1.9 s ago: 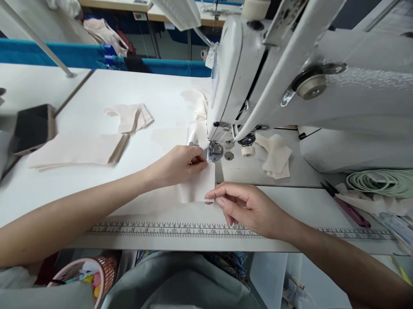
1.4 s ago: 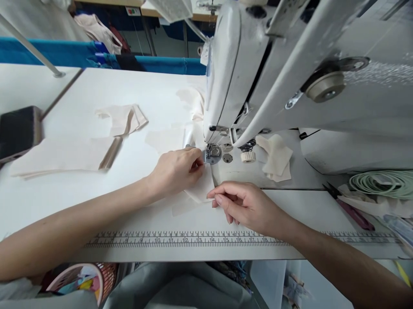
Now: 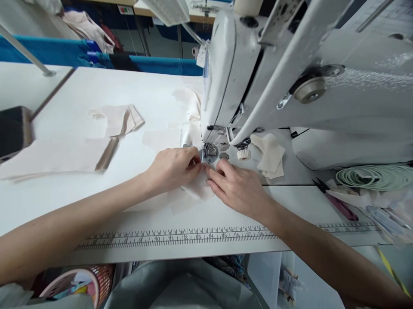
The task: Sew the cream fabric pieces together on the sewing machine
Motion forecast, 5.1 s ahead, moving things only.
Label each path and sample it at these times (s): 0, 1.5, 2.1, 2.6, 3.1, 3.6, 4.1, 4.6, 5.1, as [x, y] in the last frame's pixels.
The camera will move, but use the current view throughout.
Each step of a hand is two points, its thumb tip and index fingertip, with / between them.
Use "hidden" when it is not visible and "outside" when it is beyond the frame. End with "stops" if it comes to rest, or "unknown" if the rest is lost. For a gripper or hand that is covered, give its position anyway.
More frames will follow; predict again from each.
long cream fabric panel: [179, 195] [169, 177] [170, 177] [169, 175] [167, 170] [165, 186] [167, 180] stops
left hand: [198, 164]/[196, 165] [185, 196]/[190, 195] [184, 196]/[189, 196] [192, 187]/[198, 180] [196, 186]/[198, 179] [245, 203]/[252, 197] [266, 162]/[269, 159] [267, 163]/[263, 166] [274, 164]/[275, 160]
right hand: [210, 180]/[206, 167] [218, 178]/[204, 166] [217, 177]/[204, 166] [217, 177]/[204, 165] [214, 177]/[201, 166] [284, 165]/[284, 161] [288, 163]/[281, 168] [287, 164]/[282, 167] [290, 149]/[284, 141]

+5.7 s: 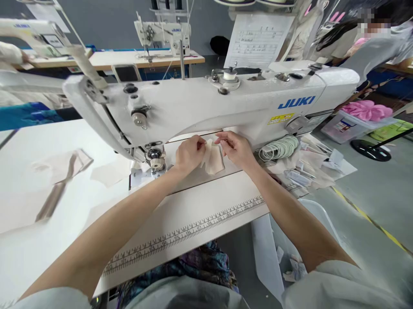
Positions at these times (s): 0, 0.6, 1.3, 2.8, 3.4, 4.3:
left hand: [201, 146]/[205, 144] [202, 150]/[208, 143] [201, 157]/[201, 158] [212, 163]/[214, 163] [205, 168]/[210, 168] [208, 165]/[207, 169]
right hand: [221, 141]/[215, 137] [222, 147]/[218, 145] [220, 162]/[216, 157] [222, 163]/[218, 158] [217, 169]/[217, 166] [225, 152]/[225, 156]

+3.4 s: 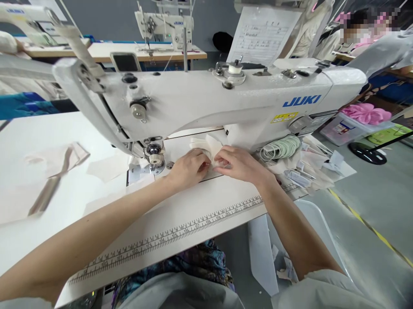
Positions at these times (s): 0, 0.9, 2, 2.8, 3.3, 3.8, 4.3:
small sheer cream fabric piece: [212, 153] [215, 153] [192, 244] [105, 222] [135, 197] [137, 195] [138, 195]
left hand: [205, 165]/[209, 166] [208, 163]/[206, 167] [178, 254]/[193, 216] [113, 193]/[113, 198] [139, 176]/[139, 179] [141, 176]/[141, 178] [142, 176]/[142, 178]
right hand: [217, 167]/[217, 164] [226, 150]/[226, 154] [194, 224]/[198, 229] [116, 230]/[114, 237] [139, 204]/[141, 207] [141, 202]/[143, 206] [147, 197]/[147, 205]

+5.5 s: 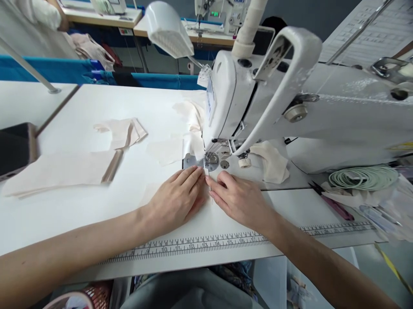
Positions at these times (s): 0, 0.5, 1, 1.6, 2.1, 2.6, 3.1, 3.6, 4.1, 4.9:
long cream fabric panel: [169, 189] [169, 184] [171, 181] [172, 179] [172, 177] [172, 176] [170, 175] stops
small sheer cream fabric piece: [196, 189] [197, 183] [200, 179] [199, 178] [200, 177] [202, 177] [201, 176] stops
left hand: [206, 197]/[204, 177] [206, 190]/[205, 170] [207, 187]/[206, 169] [206, 186]/[205, 169] [204, 184]/[206, 165] [204, 185]/[207, 168] [200, 194]/[202, 193] [201, 190]/[204, 189] [204, 191]/[206, 187] [204, 192]/[206, 191]
right hand: [212, 191]/[208, 180] [213, 182]/[206, 170] [213, 180]/[208, 168] [213, 178]/[208, 167] [222, 166]/[221, 162] unknown

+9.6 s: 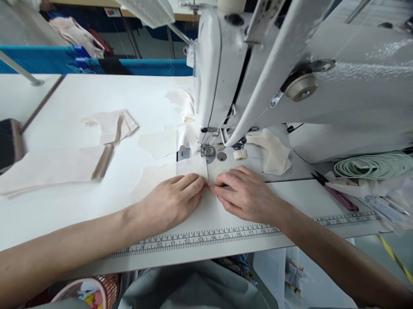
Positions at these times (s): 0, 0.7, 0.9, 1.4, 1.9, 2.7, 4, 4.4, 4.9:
long cream fabric panel: [165, 173] [164, 173] [164, 171] [164, 160] [163, 150] [164, 148] stops
small sheer cream fabric piece: [195, 167] [193, 167] [194, 166] [192, 155] [188, 144] [187, 140] stops
left hand: [200, 194]/[201, 191] [200, 195]/[201, 191] [200, 193]/[202, 189] [200, 183]/[204, 173] [197, 172]/[202, 161] [195, 172]/[201, 160] [190, 167]/[196, 161] [191, 168]/[195, 162] [196, 167]/[201, 160]
right hand: [220, 194]/[210, 189] [220, 192]/[209, 187] [219, 190]/[208, 185] [216, 179]/[206, 171] [214, 167]/[205, 159] [221, 167]/[212, 160] [219, 169]/[209, 162] [217, 170]/[208, 160] [214, 170]/[206, 160]

